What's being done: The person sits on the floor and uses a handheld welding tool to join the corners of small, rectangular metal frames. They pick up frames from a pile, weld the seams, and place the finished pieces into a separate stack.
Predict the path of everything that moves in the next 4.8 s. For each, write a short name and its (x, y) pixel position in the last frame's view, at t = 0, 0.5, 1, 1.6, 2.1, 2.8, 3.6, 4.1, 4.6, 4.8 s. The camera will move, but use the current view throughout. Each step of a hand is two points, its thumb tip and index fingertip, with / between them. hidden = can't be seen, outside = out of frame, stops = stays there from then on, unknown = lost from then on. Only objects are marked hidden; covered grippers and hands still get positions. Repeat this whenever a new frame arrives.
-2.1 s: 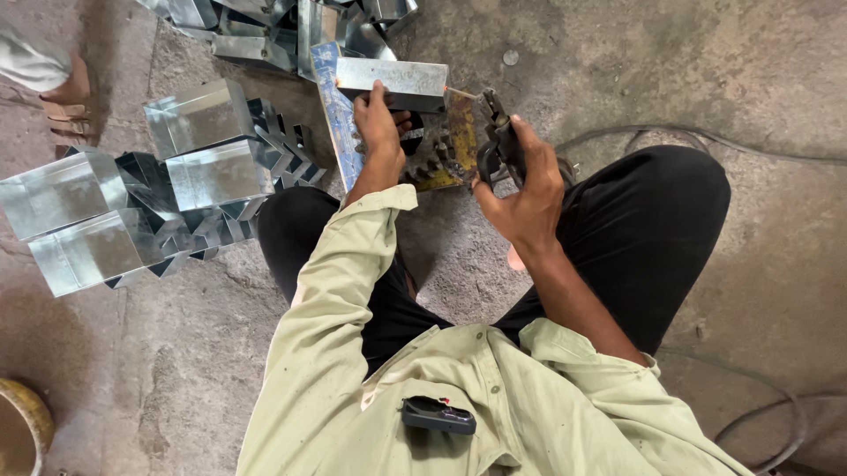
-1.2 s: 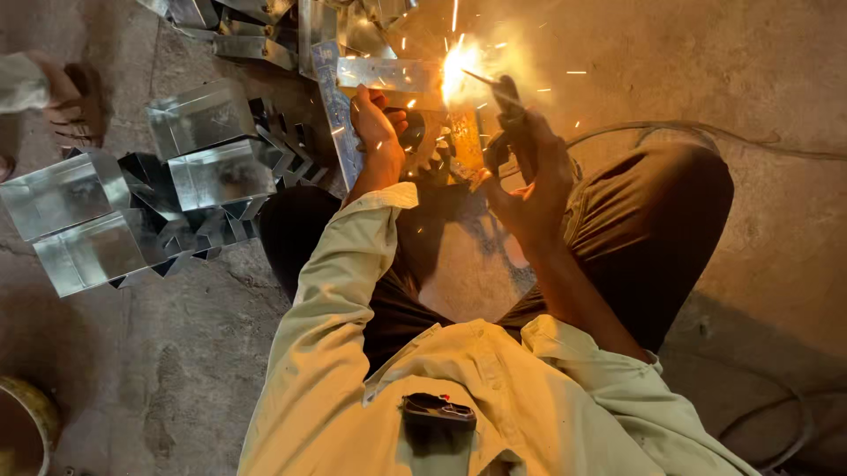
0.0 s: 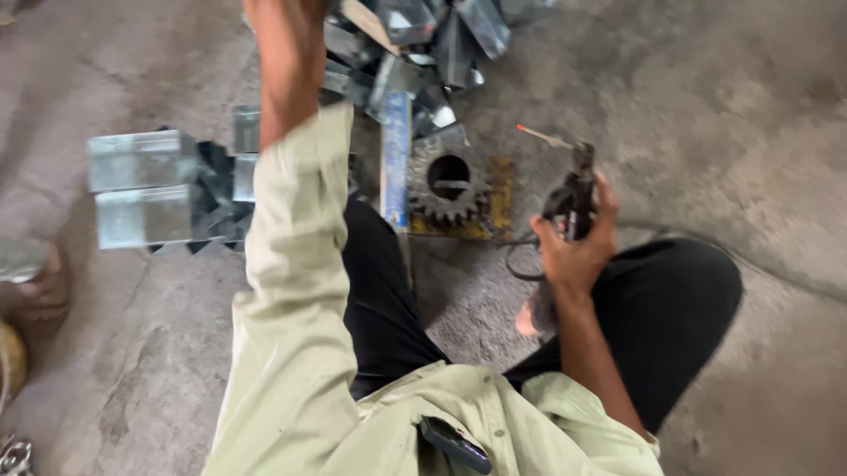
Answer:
welding electrode holder: (574, 198) (557, 204) (543, 215) (572, 219) (591, 225) (578, 212) (587, 207) stops
rectangular sheet-metal frame: hidden (303, 327) (315, 348) (288, 355) (384, 183) (489, 152) (500, 156) stops
right hand: (538, 217)/(598, 176) (528, 220)/(582, 190) (518, 228)/(567, 196) (539, 237)/(600, 198) (550, 236)/(619, 203) (539, 228)/(600, 195) (547, 226)/(609, 191) (546, 225)/(606, 189) stops

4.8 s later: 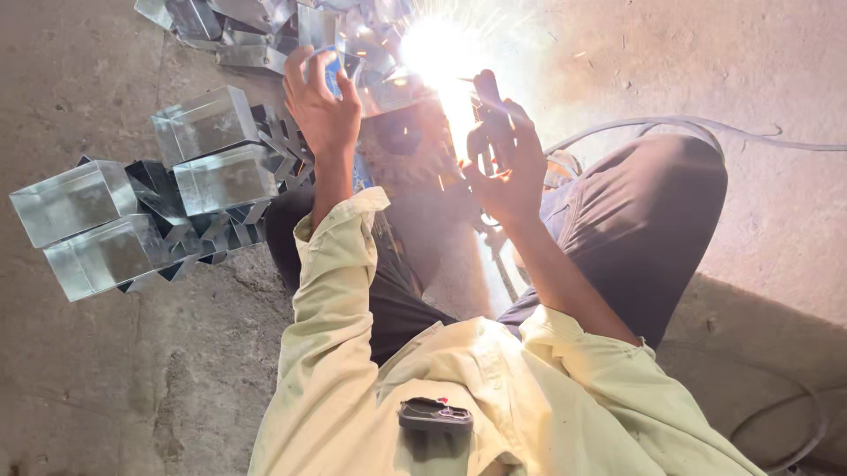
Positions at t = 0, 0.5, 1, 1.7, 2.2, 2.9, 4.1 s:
welding electrode holder: (492, 126) (525, 115) (510, 118) (470, 128) (476, 122) stops
rectangular sheet-metal frame: (400, 100) (400, 100) (364, 74) stops
left hand: (341, 77)/(330, 57) (388, 84)/(362, 52) (364, 72)/(347, 68) (358, 81)/(357, 87) stops
right hand: (465, 157)/(501, 104) (486, 144)/(546, 92) (473, 152)/(530, 99) (444, 162)/(481, 103) (450, 156)/(490, 97) (448, 158)/(483, 99) (451, 155)/(490, 103)

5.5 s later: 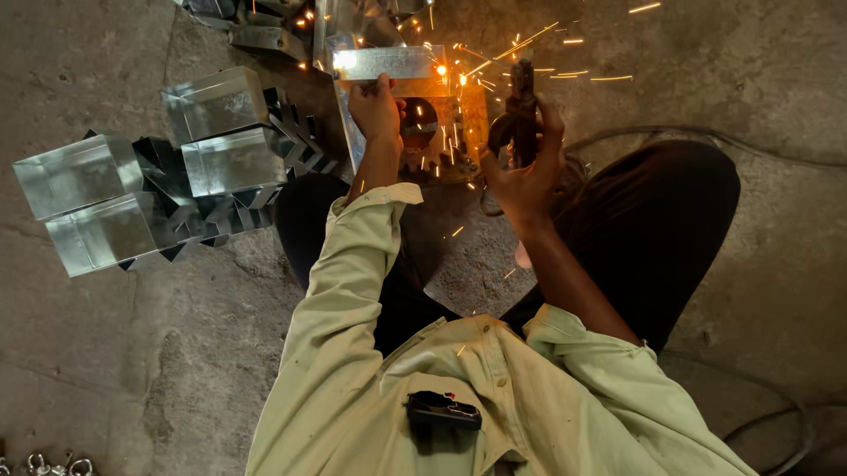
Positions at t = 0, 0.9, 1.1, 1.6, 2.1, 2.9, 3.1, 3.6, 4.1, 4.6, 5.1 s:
welding electrode holder: (520, 116) (529, 114) (524, 120) (503, 126) (510, 121) (512, 121) (518, 118) (534, 110) (528, 116) (502, 129) (507, 125)
rectangular sheet-metal frame: (388, 70) (404, 94) (412, 83) (416, 95) (421, 96) (421, 96) (421, 96) (421, 96) (389, 65) (395, 72) (395, 71)
left hand: (384, 75)/(381, 80) (400, 132)/(412, 122) (403, 93)/(413, 72) (399, 71)/(399, 48) (373, 54)/(363, 29) (379, 57)/(369, 25) (376, 57)/(361, 24) (395, 58)/(376, 35) (394, 61)/(376, 56) (385, 75)/(386, 76) (386, 74)/(390, 85)
right hand: (485, 146)/(539, 97) (489, 143)/(549, 95) (486, 146)/(544, 96) (476, 154)/(522, 103) (481, 151)/(527, 99) (481, 154)/(518, 105) (492, 153)/(528, 107) (495, 143)/(555, 93) (489, 146)/(548, 97) (475, 159)/(518, 104) (478, 155)/(522, 101)

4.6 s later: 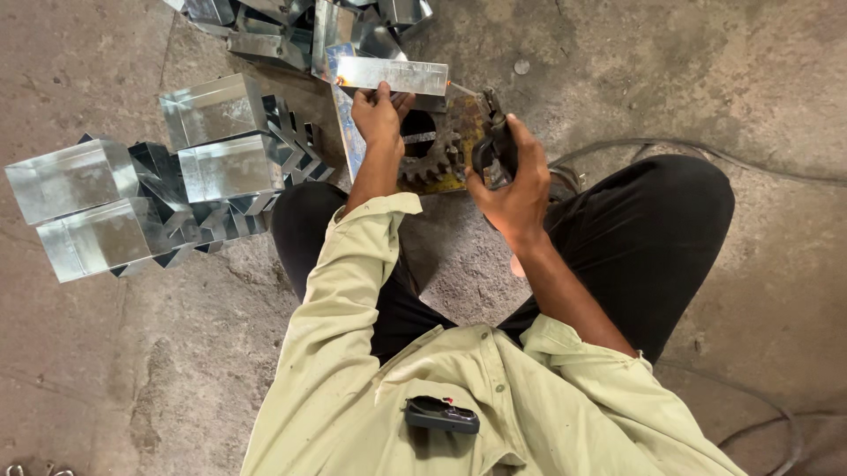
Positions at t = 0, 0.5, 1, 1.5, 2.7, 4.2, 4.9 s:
welding electrode holder: (498, 139) (503, 135) (494, 138) (493, 139) (529, 132) (506, 151) (507, 137)
rectangular sheet-metal frame: (230, 169) (230, 169) (230, 169) (230, 169) (230, 169) (233, 149) (407, 105)
left hand: (383, 83)/(384, 85) (384, 83)/(387, 94) (381, 84)/(388, 93) (382, 87)/(389, 94) (397, 78)/(396, 79) (266, 153)/(216, 143) (409, 125)/(414, 82)
right hand: (472, 167)/(513, 115) (474, 164)/(518, 113) (473, 170)/(509, 115) (473, 170)/(505, 119) (491, 155)/(550, 109) (484, 165)/(527, 119) (477, 160)/(527, 113)

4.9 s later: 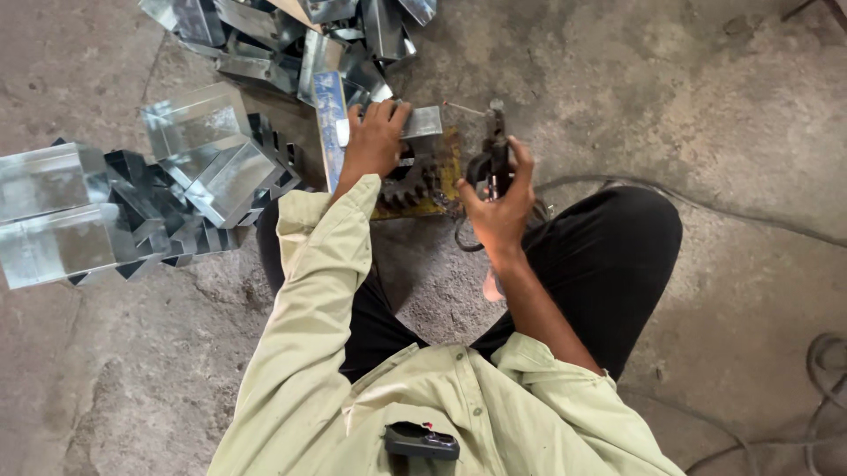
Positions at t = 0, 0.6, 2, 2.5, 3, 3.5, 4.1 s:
welding electrode holder: (494, 161) (493, 162) hidden (516, 153) (501, 162) (480, 168) (478, 166)
rectangular sheet-metal frame: (401, 126) (410, 143) hidden (419, 128) (386, 113) stops
left hand: (399, 146)/(408, 107) (356, 88)/(345, 76) (351, 81)/(342, 74) (419, 146)/(399, 95) (381, 112)/(380, 110) (371, 116)/(370, 125) (335, 106)/(333, 112)
right hand: (464, 181)/(513, 141) (465, 181)/(507, 140) (475, 178)/(512, 141) (479, 175)/(535, 136) (467, 183)/(516, 142) (461, 196)/(495, 148) (461, 191)/(480, 159)

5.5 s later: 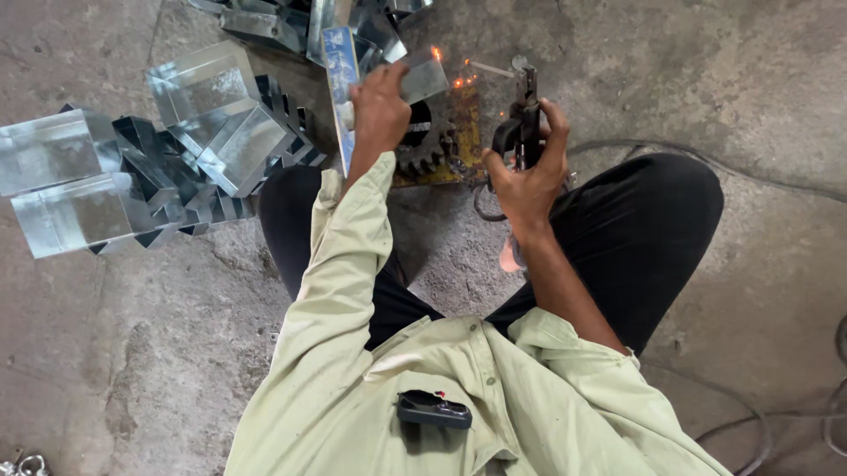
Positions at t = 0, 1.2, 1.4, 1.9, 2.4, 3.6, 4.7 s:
welding electrode holder: (524, 126) (511, 129) (520, 125) (533, 121) (586, 126) (513, 131) (505, 137)
rectangular sheet-metal frame: (408, 82) (424, 101) (424, 101) (421, 98) (443, 59) (397, 81) (402, 80)
left hand: (396, 97)/(408, 76) (378, 61)/(381, 39) (367, 52)/(370, 33) (413, 120)/(409, 76) (408, 100)/(400, 62) (390, 81)/(387, 78) (367, 79)/(363, 87)
right hand: (490, 151)/(542, 103) (483, 151)/(516, 122) (492, 149)/(538, 112) (493, 142)/(555, 97) (545, 136)/(625, 110) (484, 152)/(534, 108) (482, 161)/(521, 111)

